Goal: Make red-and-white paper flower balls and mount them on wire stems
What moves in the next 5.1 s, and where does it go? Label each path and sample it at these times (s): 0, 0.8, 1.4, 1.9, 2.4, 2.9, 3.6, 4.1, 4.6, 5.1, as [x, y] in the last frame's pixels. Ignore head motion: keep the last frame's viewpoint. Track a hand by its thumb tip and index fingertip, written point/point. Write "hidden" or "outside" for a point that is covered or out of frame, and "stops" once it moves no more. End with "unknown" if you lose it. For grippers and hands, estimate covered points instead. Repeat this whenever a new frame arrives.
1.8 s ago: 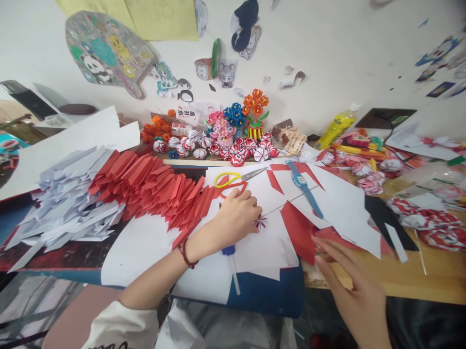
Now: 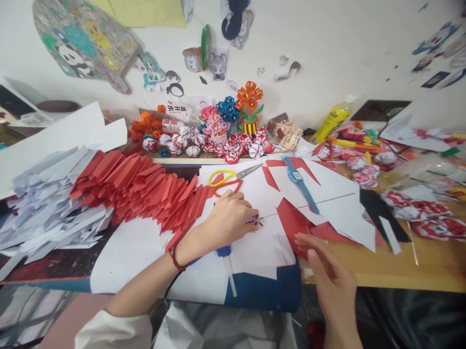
red-and-white paper flower ball on a wire stem: [256, 220] [257, 222] [251, 198] [239, 183] [240, 184] stops
left hand: [259, 229]/[256, 219] [258, 229]/[256, 220] [256, 205]/[255, 195] [244, 191]/[242, 176] stops
right hand: [307, 252]/[301, 240] [312, 251]/[312, 275] [292, 226]/[297, 224] [284, 245]/[277, 240] [296, 253]/[289, 250] [314, 283]/[290, 255] [293, 272]/[291, 260] [292, 276]/[292, 263] [312, 300]/[296, 263] [299, 276]/[295, 263]

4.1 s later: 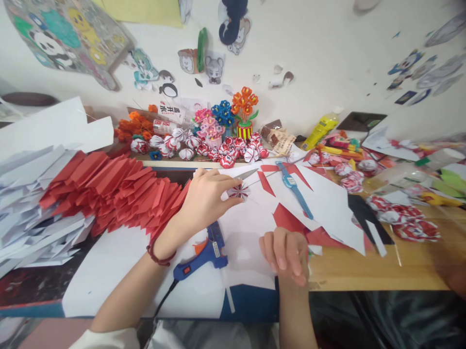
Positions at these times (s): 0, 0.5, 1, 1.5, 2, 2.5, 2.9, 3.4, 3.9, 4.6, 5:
right hand: [300, 291]/[295, 274] [320, 316]/[298, 273] [307, 290]/[298, 273] [302, 267]/[285, 262] [352, 262]/[285, 197] [360, 276]/[296, 196] [356, 272]/[293, 198] [311, 253]/[297, 254] [313, 244]/[296, 236] [319, 249]/[306, 248] [315, 250]/[305, 249]

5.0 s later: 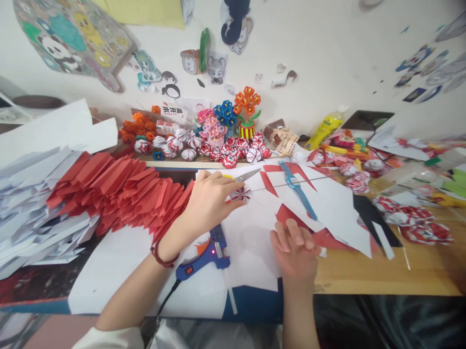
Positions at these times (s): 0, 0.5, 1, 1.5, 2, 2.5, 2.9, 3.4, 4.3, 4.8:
right hand: [319, 252]/[309, 251] [322, 263]/[310, 259] [314, 259]/[309, 259] [313, 252]/[308, 255] [333, 282]/[308, 271] [315, 269]/[303, 267] [308, 262]/[301, 266] [322, 272]/[302, 264] [364, 247]/[303, 193] [379, 260]/[307, 195]

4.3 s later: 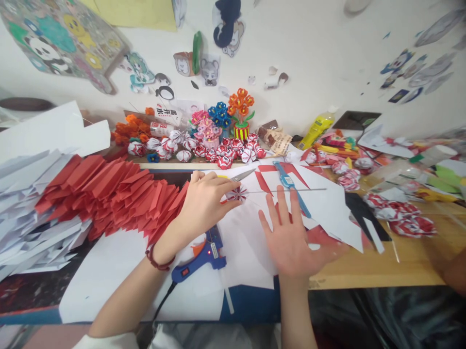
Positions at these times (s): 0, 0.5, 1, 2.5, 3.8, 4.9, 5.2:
right hand: [352, 241]/[295, 191] [366, 253]/[299, 193] [358, 241]/[300, 193] [309, 190]/[314, 169] [272, 165]/[273, 178] [267, 163]/[265, 164] [258, 168]/[261, 169]

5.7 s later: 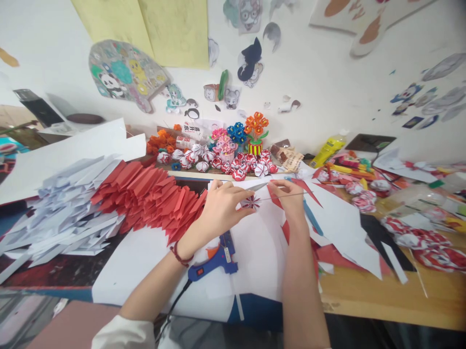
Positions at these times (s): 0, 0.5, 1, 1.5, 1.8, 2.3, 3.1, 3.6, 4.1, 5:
right hand: [269, 182]/[271, 183] [272, 181]/[273, 181] [278, 182]/[274, 182] [285, 181]/[281, 185] [286, 180]/[281, 179] [285, 183]/[282, 183] [284, 180]/[283, 182] [289, 177]/[283, 184] [272, 183]/[273, 183] [263, 187]/[263, 184]

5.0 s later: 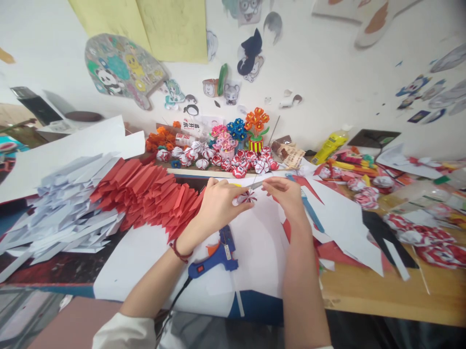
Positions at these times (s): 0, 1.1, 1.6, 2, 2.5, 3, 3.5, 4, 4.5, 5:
right hand: [264, 184]/[264, 181] [266, 184]/[267, 180] [267, 183]/[269, 179] [267, 183]/[269, 180] [268, 183]/[269, 180] [268, 183]/[270, 180] [269, 183]/[270, 180] [274, 180]/[275, 176] [272, 181]/[274, 179] [270, 184]/[270, 181]

